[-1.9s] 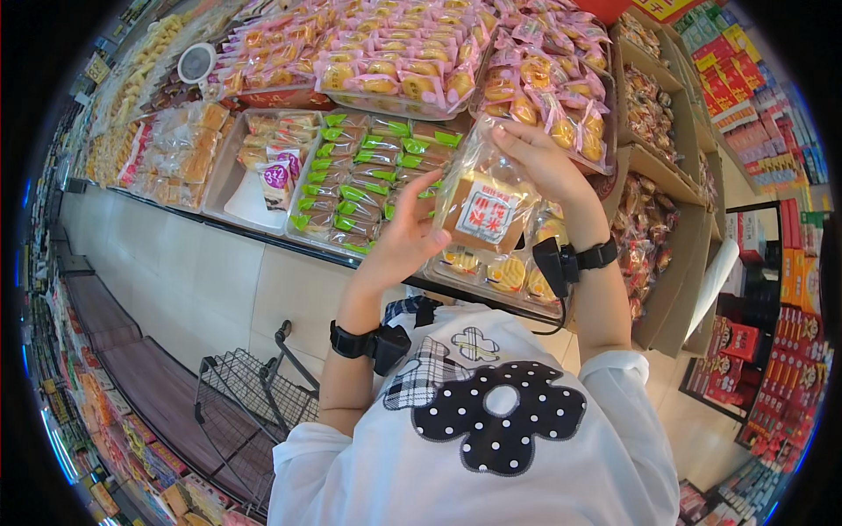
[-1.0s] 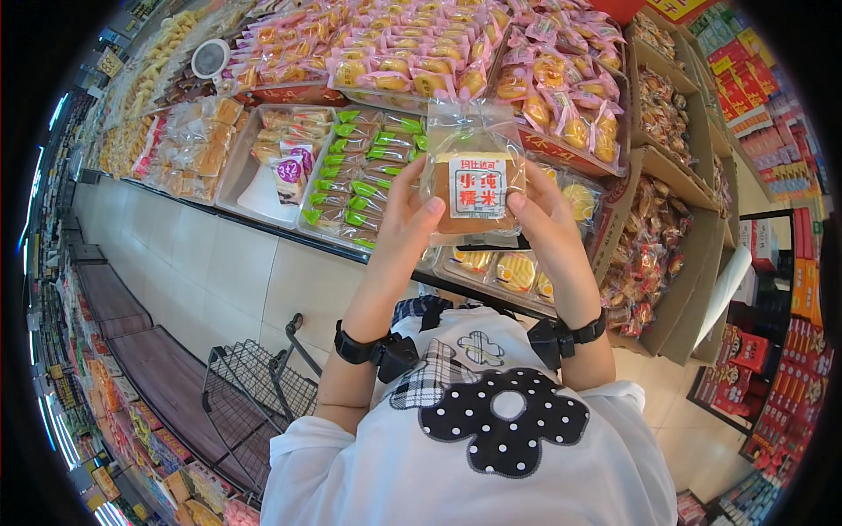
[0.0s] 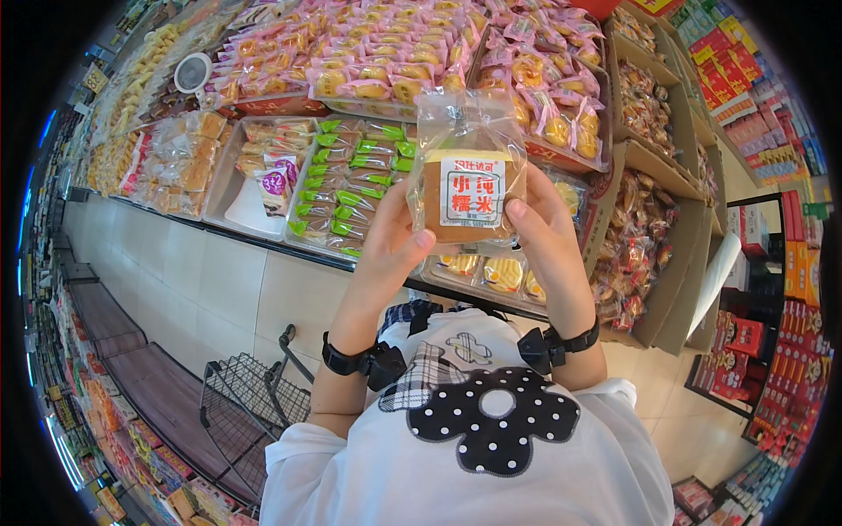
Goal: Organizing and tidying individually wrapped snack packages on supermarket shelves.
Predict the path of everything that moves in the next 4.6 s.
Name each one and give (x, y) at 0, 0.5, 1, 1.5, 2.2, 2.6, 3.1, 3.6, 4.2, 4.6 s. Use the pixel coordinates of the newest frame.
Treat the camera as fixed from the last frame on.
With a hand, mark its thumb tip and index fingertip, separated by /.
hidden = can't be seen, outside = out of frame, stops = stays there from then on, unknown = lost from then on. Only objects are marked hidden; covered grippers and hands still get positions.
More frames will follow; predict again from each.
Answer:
square cake in clear wrapper with white label: (468, 191) (472, 188) (478, 195) (472, 184) (466, 189) (468, 196) (468, 200) (491, 188) (391, 175) (274, 236)
left hand: (434, 230)/(428, 175) (433, 227)/(423, 171) (437, 236)/(425, 175) (431, 223)/(424, 167) (438, 224)/(429, 181) (438, 231)/(428, 193) (443, 236)/(427, 196) (450, 241)/(423, 180) (416, 215)/(340, 150) (293, 265)/(221, 247)

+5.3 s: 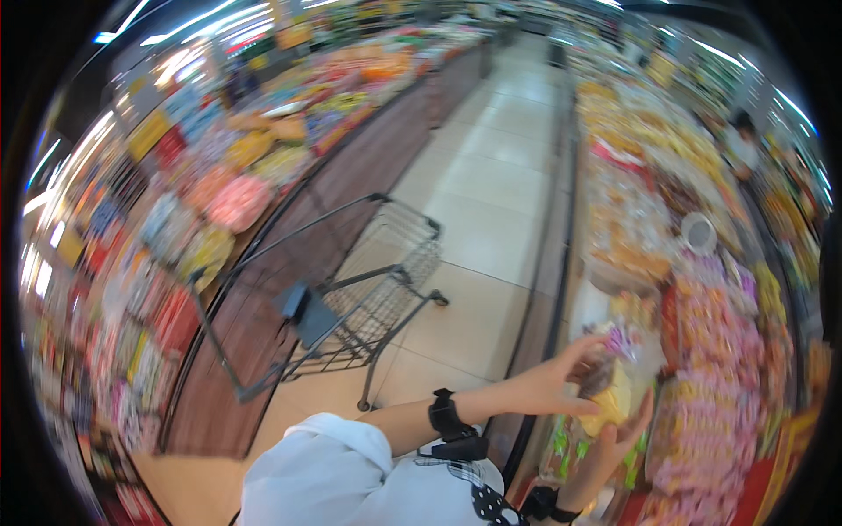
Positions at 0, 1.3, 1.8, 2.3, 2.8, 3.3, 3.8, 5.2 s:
square cake in clear wrapper with white label: (613, 392) outside (610, 504) stops
yellow pastry in pink wrapper: hidden hidden hidden hidden outside outside outside (639, 433)
left hand: (591, 413)/(604, 338) (566, 499)/(594, 496) (602, 494)/(614, 493) (590, 509)/(603, 505) (631, 524)/(639, 525) (633, 515)/(642, 515) (626, 522)/(652, 511) (639, 435)/(650, 423)
right hand: (612, 422)/(647, 391) outside (609, 518)/(609, 518) (592, 513)/(601, 512) outside outside outside (662, 518)/(669, 525)

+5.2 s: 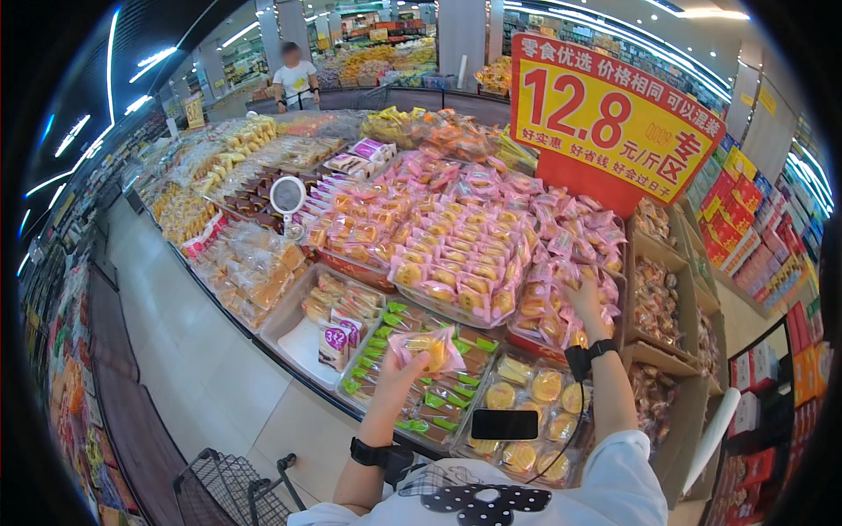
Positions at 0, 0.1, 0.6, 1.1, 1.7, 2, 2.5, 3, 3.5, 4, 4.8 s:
yellow pastry in pink wrapper: (428, 351) (434, 341) (443, 352) (445, 349) (437, 349) (442, 348) (554, 400) hidden hidden hidden hidden
orange pastry in pink wrapper: hidden hidden hidden hidden hidden hidden hidden hidden (465, 210) (428, 215) (416, 192)
left hand: (427, 354)/(424, 333) (433, 347)/(430, 327) (434, 351)/(432, 330) (444, 354)/(441, 336) (435, 353)/(431, 333) (436, 351)/(430, 334) (425, 358)/(422, 332) (403, 224)/(400, 209) (460, 227)/(461, 213) (431, 217)/(430, 197) (408, 186)/(401, 181)
right hand: (561, 295)/(574, 284) (555, 285)/(559, 280) (531, 314)/(530, 292) (553, 321)/(569, 296) (461, 273)/(472, 257) (467, 328)/(452, 328) (538, 404)/(542, 377) unknown

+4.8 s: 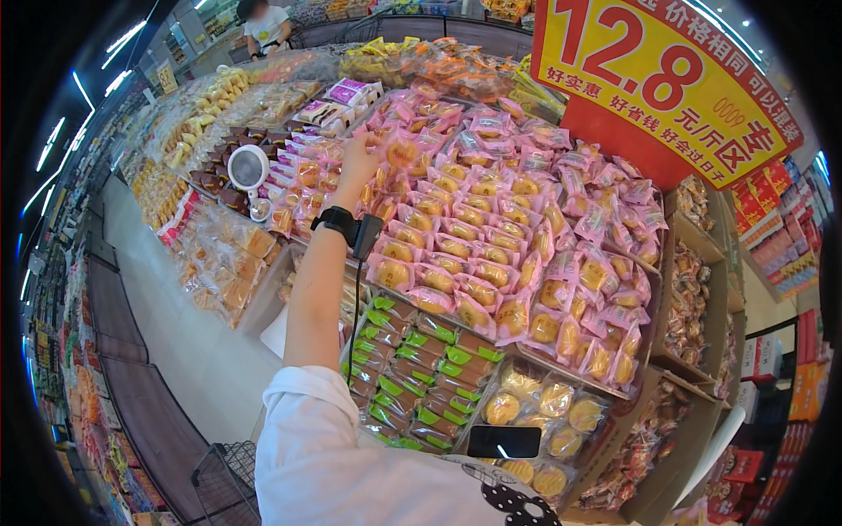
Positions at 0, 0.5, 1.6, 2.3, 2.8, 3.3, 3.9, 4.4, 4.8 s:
yellow pastry in pink wrapper: hidden hidden (659, 525) (531, 445) (523, 417) (532, 435) (531, 447) (491, 414) (498, 418)
brown mooncake in clear and red wrapper: hidden hidden hidden hidden (644, 446) (657, 414) (662, 460) (585, 474) (636, 475)
left hand: (388, 146)/(379, 139) (339, 392)/(326, 250) unknown

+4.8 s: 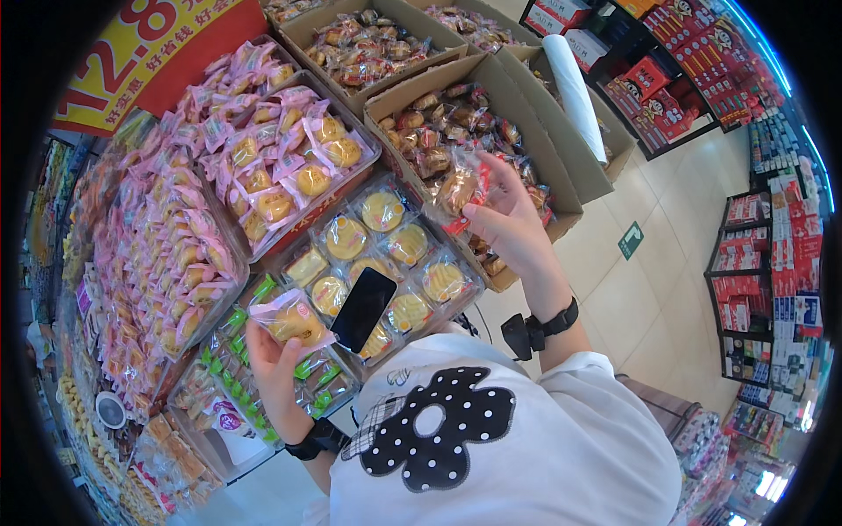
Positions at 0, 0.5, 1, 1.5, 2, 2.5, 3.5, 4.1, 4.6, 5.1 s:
yellow pastry in pink wrapper: (293, 325) (295, 327) (299, 327) (302, 327) (302, 327) (302, 324) (274, 320) (254, 321) (252, 320) (322, 300)
brown mooncake in clear and red wrapper: (458, 192) (469, 195) (469, 204) (467, 209) (458, 207) (456, 203) hidden hidden hidden hidden
yellow pastry in pink wrapper: hidden hidden hidden hidden hidden hidden (261, 211) (257, 203) (251, 190) (325, 235)
left hand: (291, 343)/(263, 303) (296, 344)/(265, 306) (301, 343)/(272, 307) (305, 343)/(275, 306) (305, 344)/(275, 305) (307, 341)/(274, 303) (275, 335)/(249, 311) (247, 333)/(232, 315) (243, 330)/(231, 315) (283, 305)/(273, 285)
right hand: (467, 204)/(474, 159) (458, 253)/(522, 171) (434, 297)/(519, 196) (423, 293)/(526, 200) (415, 272)/(519, 199) (414, 263)/(528, 164) (341, 195)/(334, 169) (284, 226)/(259, 204) (271, 185)/(271, 175) (348, 244)/(329, 221)

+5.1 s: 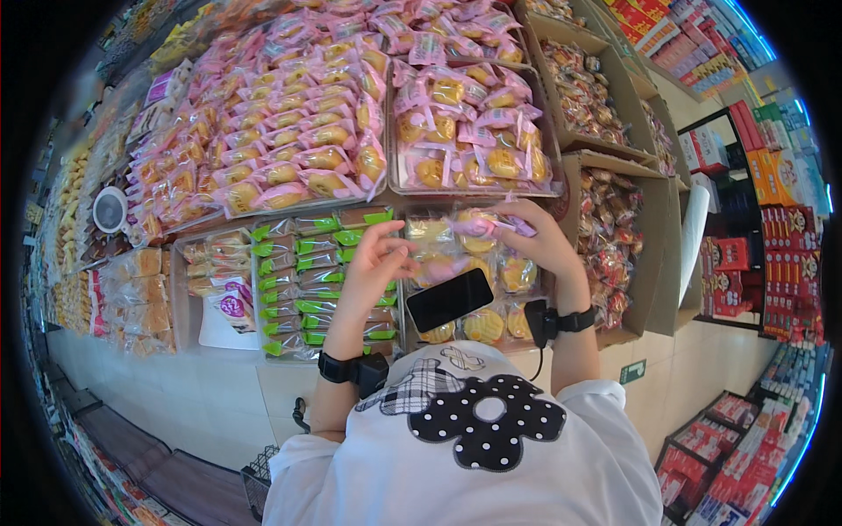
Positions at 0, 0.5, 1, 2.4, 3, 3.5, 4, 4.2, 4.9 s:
yellow pastry in pink wrapper: (432, 270) (456, 292) (456, 292) (456, 292) (456, 292) (456, 292) (456, 292) (456, 292) hidden
yellow pastry in pink wrapper: (487, 225) (476, 249) stops
bunch of pink-wrapped pastries: (500, 163) (500, 163) (489, 162) (485, 159) (471, 155) (484, 163) (481, 160) (481, 160) (534, 173)
left hand: (404, 252)/(402, 227) (435, 213)/(438, 183) (481, 186)/(469, 144) (470, 195)/(465, 144) (461, 176)/(453, 133) (465, 188)/(462, 143) (464, 177)/(466, 142) (462, 175)/(466, 143) (510, 184)/(525, 143)
right hand: (498, 246)/(494, 215) (518, 177)/(538, 142) (490, 188)/(491, 152) (489, 187)/(492, 144) (478, 184)/(479, 143) (493, 195)/(491, 155) (486, 190)/(490, 150) (489, 188)/(495, 153) (525, 204)/(541, 156)

